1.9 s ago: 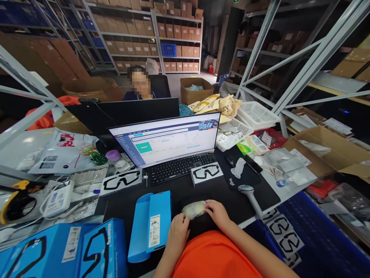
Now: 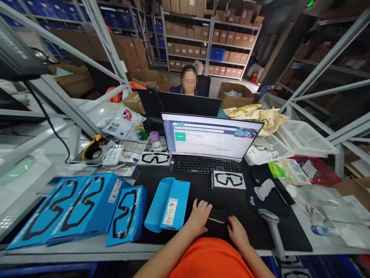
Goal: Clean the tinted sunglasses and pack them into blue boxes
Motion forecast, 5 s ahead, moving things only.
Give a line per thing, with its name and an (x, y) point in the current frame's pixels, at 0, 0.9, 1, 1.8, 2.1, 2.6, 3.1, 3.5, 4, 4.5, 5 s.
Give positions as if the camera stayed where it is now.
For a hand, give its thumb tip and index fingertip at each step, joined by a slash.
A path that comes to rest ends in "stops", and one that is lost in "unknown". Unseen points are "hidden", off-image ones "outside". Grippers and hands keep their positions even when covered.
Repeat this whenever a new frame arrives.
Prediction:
black zippered glasses case: (217, 221) (214, 219) (208, 219) (217, 205) (223, 206) (229, 221) (219, 219) (225, 212) (226, 227) (232, 227) (244, 227)
blue sunglasses box: (168, 205) (168, 205) (168, 205) (168, 205) (168, 205) (168, 205) (168, 205) (168, 205) (173, 201) (184, 210) (192, 202)
left hand: (209, 230)/(213, 206) (207, 226)/(213, 206) (206, 227)/(214, 208) (216, 228)/(207, 194) (224, 230)/(214, 190) (210, 241)/(219, 201) (206, 236)/(207, 203) (150, 231)/(155, 235) (160, 220)/(158, 215) (159, 216)/(161, 208) (170, 202)/(172, 196)
right hand: (229, 225)/(226, 223) (216, 224)/(218, 232) (208, 224)/(212, 230) (235, 232)/(237, 246) (244, 204)/(247, 216) (235, 184)/(239, 194) (226, 219)/(226, 196) (242, 209)/(240, 194) (245, 224)/(239, 203) (251, 225)/(246, 204) (260, 226)/(256, 211)

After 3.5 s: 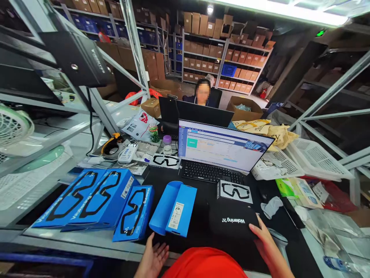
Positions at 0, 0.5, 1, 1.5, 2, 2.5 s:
black zippered glasses case: (232, 222) (234, 238) (240, 238) (251, 241) (244, 229) (244, 220)
blue sunglasses box: (174, 208) (179, 205) (192, 214) (201, 207) (195, 198) (196, 206)
left hand: (155, 232)/(159, 238) (165, 223)/(163, 218) (169, 216)/(168, 209) (180, 203)/(181, 198) (173, 195)/(171, 193) (176, 208)/(175, 216)
right hand: (250, 221)/(248, 206) (254, 237)/(247, 214) (260, 238)/(254, 216) (269, 241)/(264, 226) (258, 237)/(253, 235) (231, 234)/(225, 225)

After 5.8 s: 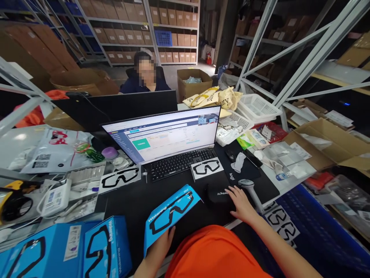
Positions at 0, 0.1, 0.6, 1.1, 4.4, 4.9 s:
black zippered glasses case: (222, 193) (220, 194) (217, 236) (172, 215) (180, 227) (197, 201)
blue sunglasses box: hidden (172, 213) (174, 208) (171, 199) (173, 208) (178, 216)
right hand: (235, 210)/(225, 191) (233, 207)/(223, 189) (219, 238)/(208, 214) (190, 209)/(176, 197) (191, 202)/(186, 193) (198, 224)/(194, 185)

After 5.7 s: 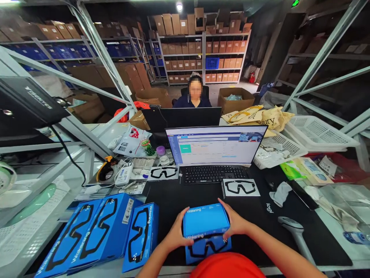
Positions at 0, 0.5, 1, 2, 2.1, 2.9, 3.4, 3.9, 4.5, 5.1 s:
blue sunglasses box: (206, 226) (215, 225) (220, 226) (221, 221) (224, 220) (240, 217) (233, 223) (226, 242) (226, 250) (223, 245)
left hand: (194, 240)/(188, 207) (193, 217)/(194, 214) (212, 235)/(201, 207) (221, 239)/(212, 206) (223, 235)/(212, 205) (232, 222)/(221, 203) (224, 194)/(218, 185) (207, 206)/(201, 197) (207, 208)/(204, 198) (209, 209)/(200, 192)
right hand: (224, 236)/(219, 198) (227, 207)/(225, 214) (216, 242)/(210, 226) (227, 230)/(221, 207) (231, 224)/(226, 200) (254, 203)/(248, 198) (250, 198)/(244, 195) (234, 204)/(232, 201) (237, 205)/(233, 204) (239, 205)/(231, 183)

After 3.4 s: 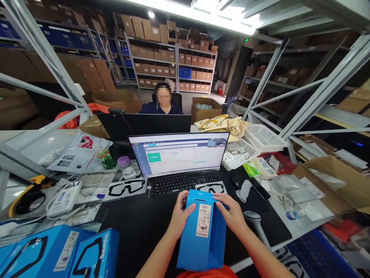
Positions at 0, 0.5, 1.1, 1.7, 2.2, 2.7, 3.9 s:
blue sunglasses box: (202, 231) (193, 254) (194, 264) (191, 258) (167, 224) (173, 216) (172, 207)
blue sunglasses box: (95, 257) (95, 257) (95, 257) (95, 257) (95, 257) (95, 257) (79, 269)
left hand: (193, 202)/(189, 194) (174, 219)/(170, 210) (175, 222)/(173, 211) (178, 222)/(169, 206) (154, 214)/(152, 210) (148, 231)/(138, 225) (117, 260)/(108, 258)
right hand: (217, 202)/(212, 200) (202, 211)/(200, 208) (205, 211)/(201, 211) (205, 211)/(199, 190) (183, 225)/(183, 206) (192, 234)/(185, 200) (191, 215)/(179, 194)

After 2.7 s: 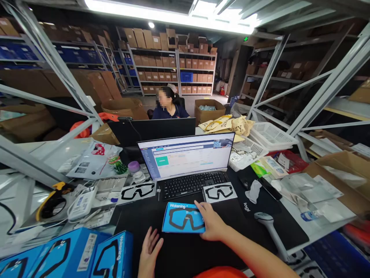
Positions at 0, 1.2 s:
blue sunglasses box: (184, 218) (183, 209)
blue sunglasses box: (112, 258) (97, 261)
left hand: (161, 233)/(151, 227) (134, 260)/(126, 259)
right hand: (204, 235)/(195, 201) (201, 217)/(188, 196)

